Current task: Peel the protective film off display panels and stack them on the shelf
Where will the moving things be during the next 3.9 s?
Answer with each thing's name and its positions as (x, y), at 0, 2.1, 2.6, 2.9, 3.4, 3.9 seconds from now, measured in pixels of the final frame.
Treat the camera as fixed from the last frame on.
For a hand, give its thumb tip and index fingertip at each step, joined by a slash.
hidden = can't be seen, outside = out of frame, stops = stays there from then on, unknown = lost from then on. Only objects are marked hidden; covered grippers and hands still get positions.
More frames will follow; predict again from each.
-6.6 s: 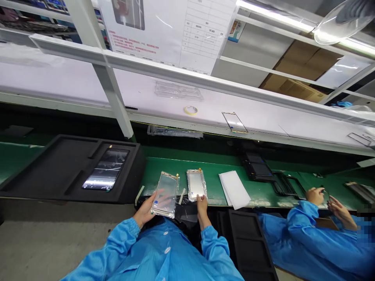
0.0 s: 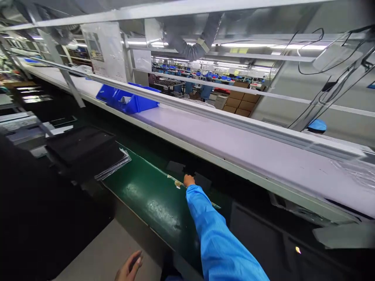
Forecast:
silver-backed black display panel: (189, 174) hidden hidden hidden (234, 275) outside
right hand: (185, 182)/(186, 179) outside/(296, 275) outside outside/(306, 280) outside outside

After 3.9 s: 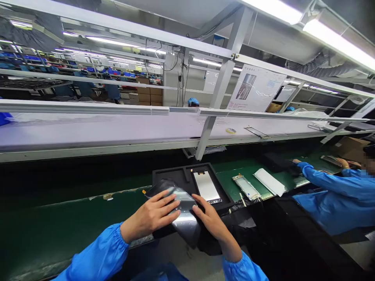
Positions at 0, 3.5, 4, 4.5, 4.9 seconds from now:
silver-backed black display panel: (179, 209) (157, 204) stops
clear touch glass panel: (246, 187) (246, 187) (247, 187) (248, 186) (243, 194)
right hand: (196, 208)/(193, 196) (241, 187)/(239, 186) (241, 188)/(241, 187) (245, 187)/(243, 186) (245, 195)/(243, 193)

